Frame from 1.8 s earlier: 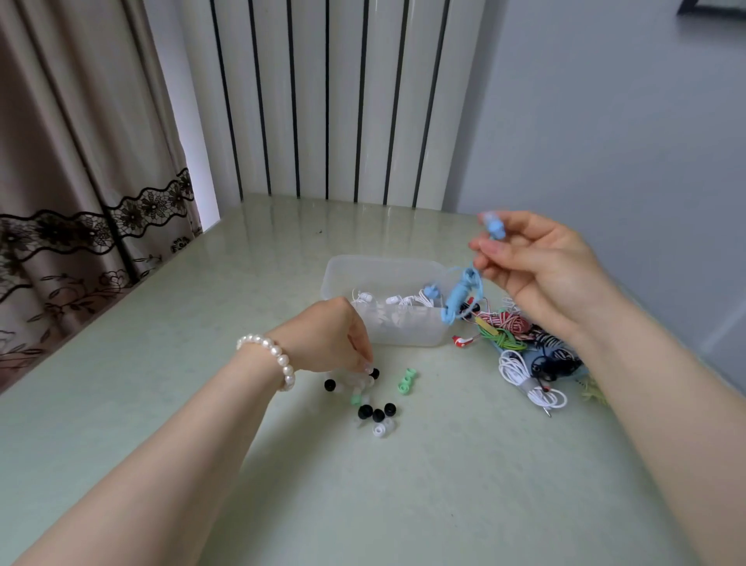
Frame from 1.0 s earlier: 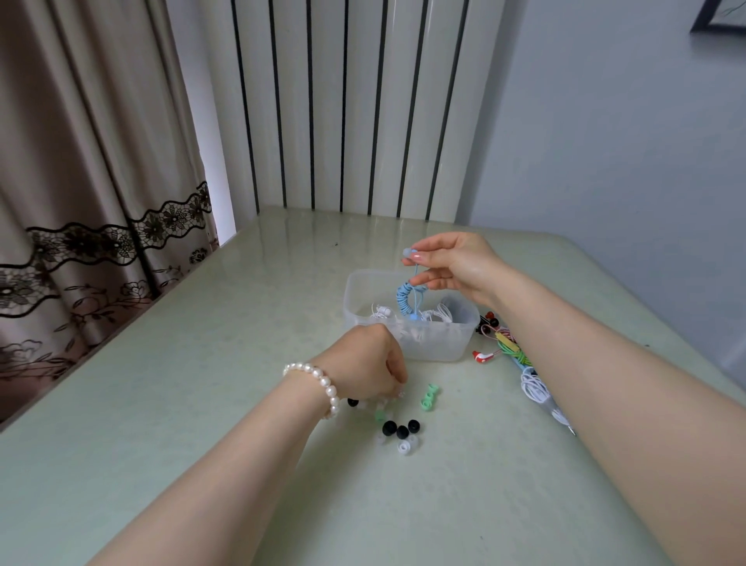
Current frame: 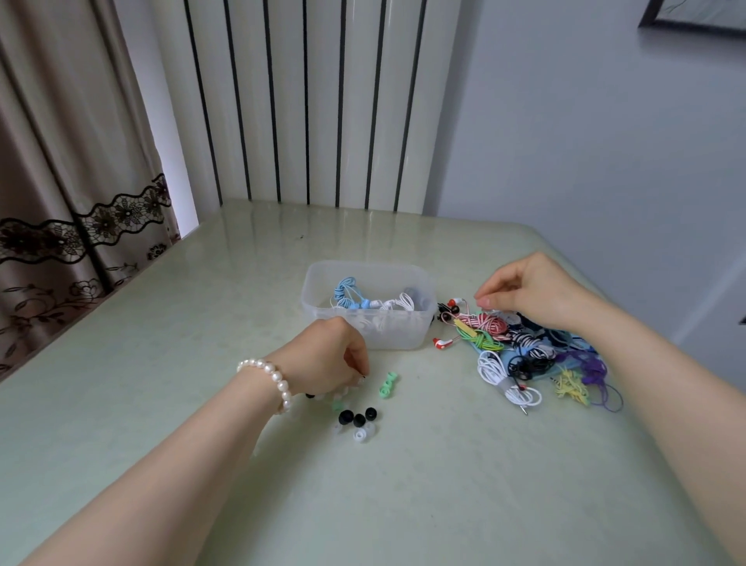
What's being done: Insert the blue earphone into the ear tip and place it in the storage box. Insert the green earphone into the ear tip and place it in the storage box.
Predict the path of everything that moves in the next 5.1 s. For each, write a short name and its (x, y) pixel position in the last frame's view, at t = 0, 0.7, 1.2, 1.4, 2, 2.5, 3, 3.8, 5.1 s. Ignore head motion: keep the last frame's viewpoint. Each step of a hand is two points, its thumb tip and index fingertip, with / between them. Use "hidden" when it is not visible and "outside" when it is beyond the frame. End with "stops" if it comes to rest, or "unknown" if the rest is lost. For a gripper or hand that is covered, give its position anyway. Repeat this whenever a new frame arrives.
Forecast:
light blue earphones: (347, 295) (343, 297) (343, 268) (359, 273) (350, 298) stops
green and yellow earphones: (478, 336) (478, 336) (478, 336) (478, 336) (478, 336) (484, 328) (483, 272) (443, 322) (451, 328)
green ear tip: (392, 378) (392, 378) (392, 378) (392, 378) (392, 378) (392, 378) (392, 378) (392, 378) (394, 346)
left hand: (356, 372)/(368, 371) (346, 358)/(367, 361) (346, 360)/(371, 362) (344, 361)/(370, 363) (357, 355)/(377, 351) (355, 364)/(376, 363) (388, 347)/(393, 346) (398, 337)/(407, 334) (390, 350)/(391, 343)
right hand: (475, 305)/(476, 299) (339, 283)/(336, 285) (361, 252)/(351, 261) (367, 249)/(356, 260) (467, 323)/(466, 315) (464, 317)/(472, 311) (481, 238)/(483, 256) (398, 349)/(397, 329) (417, 345)/(413, 344)

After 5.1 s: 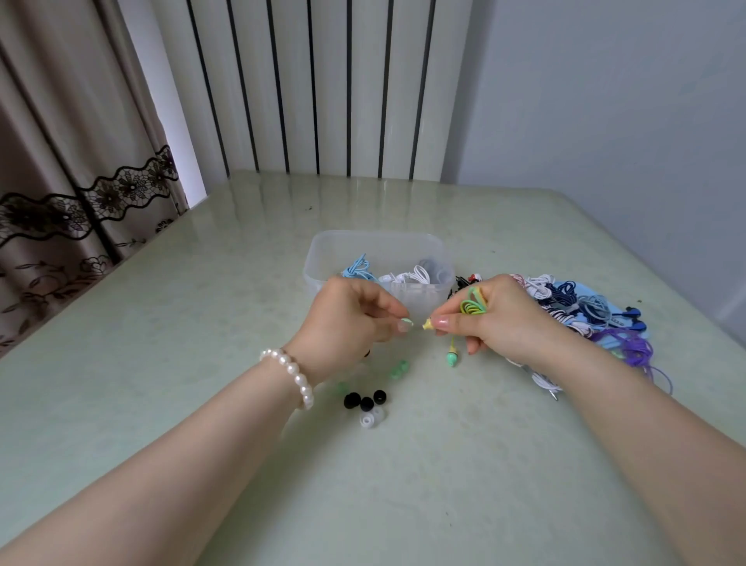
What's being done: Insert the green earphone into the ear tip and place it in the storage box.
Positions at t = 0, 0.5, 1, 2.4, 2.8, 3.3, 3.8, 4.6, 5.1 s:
green and yellow earphones: (472, 303) (479, 291) (474, 295) (484, 288) (487, 313) (478, 302) (487, 312) (489, 288) (488, 291)
green ear tip: (407, 323) (414, 311) (417, 312) (432, 292) (443, 265) (413, 292) (422, 273) (434, 282) (435, 277)
green ear tip: (403, 366) (403, 366) (403, 366) (403, 366) (403, 366) (403, 366) (403, 366) (403, 366) (409, 333)
left hand: (402, 327)/(403, 320) (404, 320)/(411, 307) (405, 323)/(412, 312) (415, 306)/(430, 289) (420, 329)/(433, 300) (422, 313)/(427, 308) (421, 323)/(440, 317) (418, 336)/(413, 342) (412, 332)/(417, 336)
right hand: (433, 322)/(429, 321) (428, 302)/(426, 303) (427, 308)/(423, 307) (439, 285)/(443, 297) (456, 263)/(438, 274) (428, 305)/(418, 288) (443, 286)/(442, 274) (438, 289)/(441, 285) (435, 295)/(440, 296)

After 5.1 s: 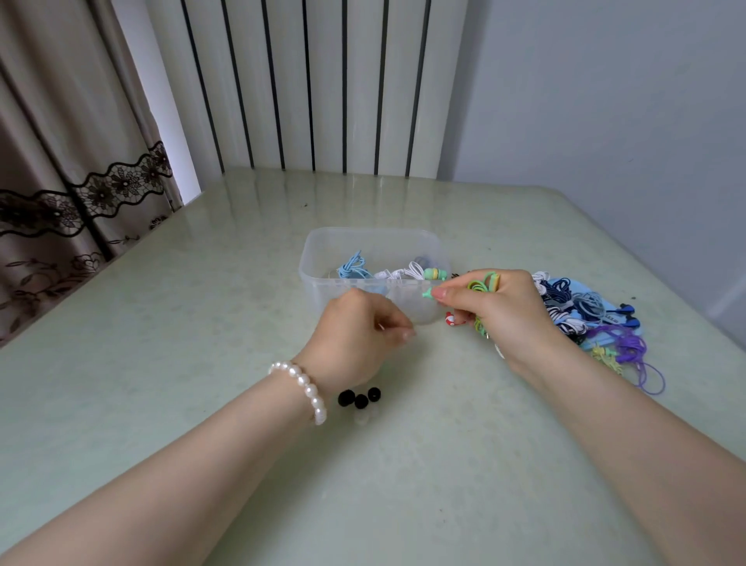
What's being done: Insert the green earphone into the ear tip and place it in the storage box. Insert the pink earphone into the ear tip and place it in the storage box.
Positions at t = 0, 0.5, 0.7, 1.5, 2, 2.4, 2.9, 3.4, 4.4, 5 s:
green and yellow earphones: (483, 288) (477, 289) (474, 289) (471, 292) (473, 295) (473, 292) (472, 289) (481, 260) (389, 272) (389, 272)
pink and white earphones: (455, 319) (455, 319) (455, 319) (455, 319) (455, 319) (455, 319) (455, 319) (455, 319) (455, 319) (485, 286)
green ear tip: (430, 274) (423, 275) (420, 280) (427, 287) (432, 275) (415, 277) (417, 277) (423, 249) hidden hidden
green ear tip: (403, 329) (409, 293) (412, 295) (420, 301) (418, 287) (414, 287) (410, 288) (416, 255) hidden hidden
left hand: (407, 329)/(412, 333) (404, 299)/(412, 290) (406, 302)/(412, 293) (410, 307)/(417, 306) (404, 296)/(416, 284) (408, 292)/(416, 283) (404, 288)/(414, 291) (390, 269)/(402, 274) (389, 333)/(391, 338) (393, 339)/(396, 342)
right hand: (430, 293)/(434, 293) (423, 288)/(423, 286) (418, 295)/(418, 286) (419, 298)/(424, 296) (424, 291)/(423, 283) (419, 287)/(418, 282) (418, 288)/(417, 279) (426, 253)/(426, 249) (408, 221)/(408, 220) (476, 300)/(470, 272)

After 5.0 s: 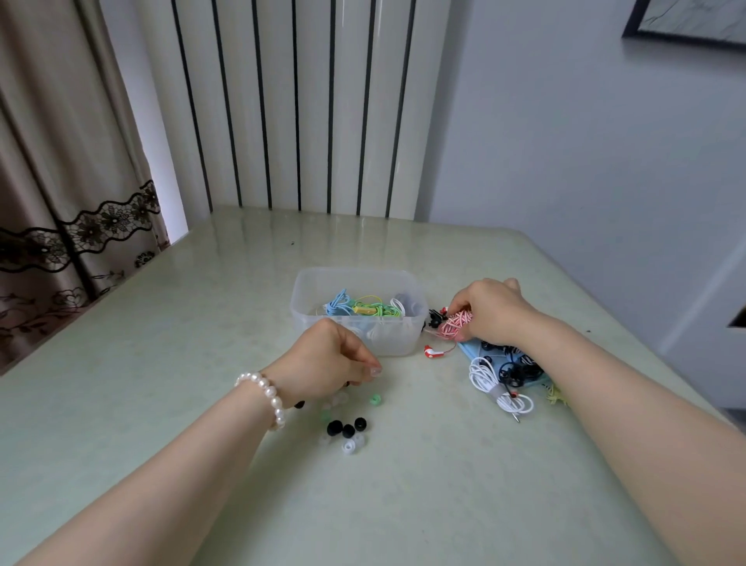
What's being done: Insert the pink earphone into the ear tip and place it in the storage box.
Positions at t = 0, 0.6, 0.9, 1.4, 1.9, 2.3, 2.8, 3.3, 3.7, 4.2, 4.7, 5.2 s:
pink and white earphones: (458, 322) (473, 297) (464, 297) (463, 386) (446, 405) (447, 406) (442, 402) (440, 412) (444, 409) (445, 405) stops
translucent white ear tip: hidden hidden hidden hidden hidden hidden (342, 398) (362, 380) (378, 365) (399, 346) stops
left hand: (377, 371)/(380, 374) (391, 362)/(394, 349) (415, 386)/(443, 354) (388, 358)/(396, 360) (407, 365)/(428, 369) (404, 336)/(427, 359) (365, 337)/(376, 331) (349, 392)/(354, 392) (355, 393)/(355, 391) (397, 350)/(401, 350) (396, 352)/(404, 344) (400, 351)/(408, 349)
right hand: (451, 334)/(445, 308) (461, 304)/(472, 270) (456, 300)/(455, 270) (436, 385)/(441, 361) (410, 383)/(405, 365) (409, 387)/(407, 375) (437, 323)/(443, 324) (404, 376)/(399, 364) (407, 380)/(401, 366) (407, 348)/(402, 354) (417, 323)/(411, 345) (416, 326)/(407, 347)

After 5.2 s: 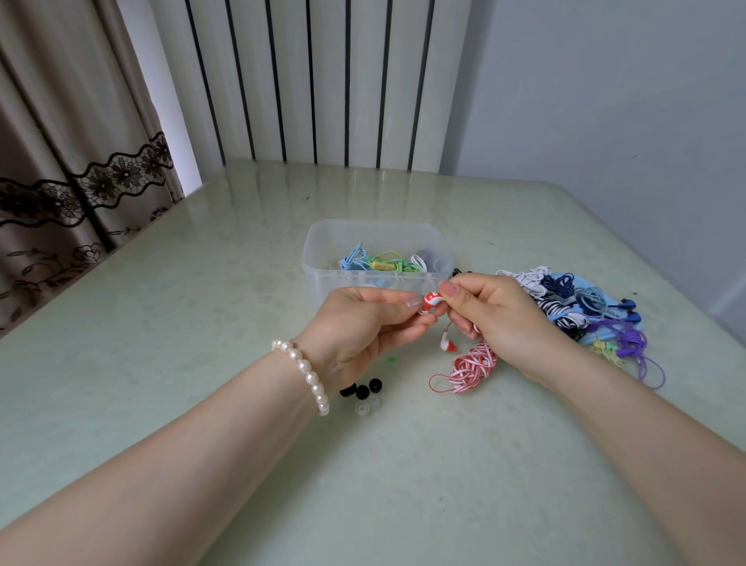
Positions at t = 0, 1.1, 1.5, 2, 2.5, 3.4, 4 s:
translucent white ear tip: (424, 307) (418, 300) (420, 300) (430, 293) (437, 287) (422, 290) (425, 295)
left hand: (420, 309)/(429, 308) (420, 313)/(431, 302) (421, 312)/(431, 301) (414, 293)/(429, 288) (416, 285)/(431, 279) (423, 300)/(412, 305) (355, 307)/(348, 310)
right hand: (438, 282)/(429, 305) (428, 285)/(421, 305) (433, 284)/(429, 303) (447, 270)/(443, 304) (452, 263)/(447, 299) (419, 316)/(415, 315) (430, 318)/(427, 309)

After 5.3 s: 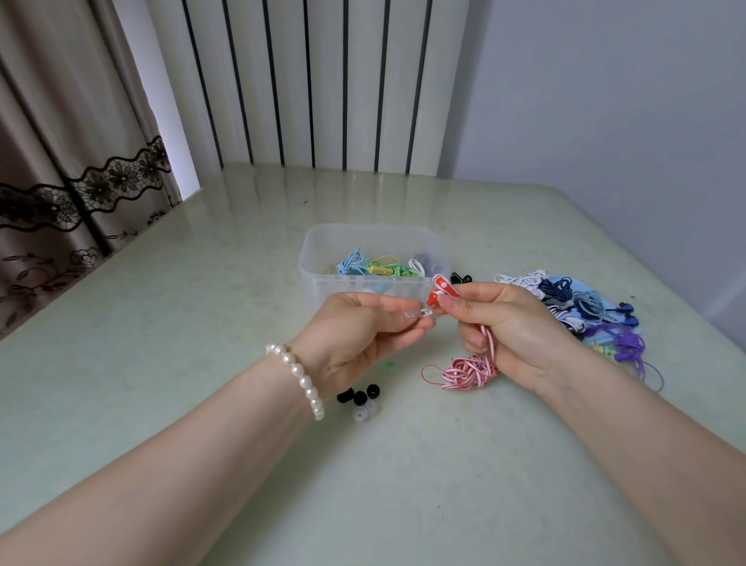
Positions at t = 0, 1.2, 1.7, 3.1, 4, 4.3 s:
translucent white ear tip: (437, 279) (437, 287) (435, 285) (427, 288) (418, 308) (405, 319)
translucent white ear tip: (427, 313) (424, 314) (424, 310) (431, 306) (428, 324) (415, 331)
left hand: (416, 321)/(427, 312) (417, 326)/(422, 315) (416, 324)/(423, 311) (429, 313)/(433, 307) (436, 327)/(440, 311) (417, 338)/(421, 323)
right hand: (438, 305)/(427, 301) (428, 310)/(431, 308) (427, 306)/(432, 305) (437, 305)/(435, 313) (435, 322)/(422, 313) (459, 400)/(447, 359)

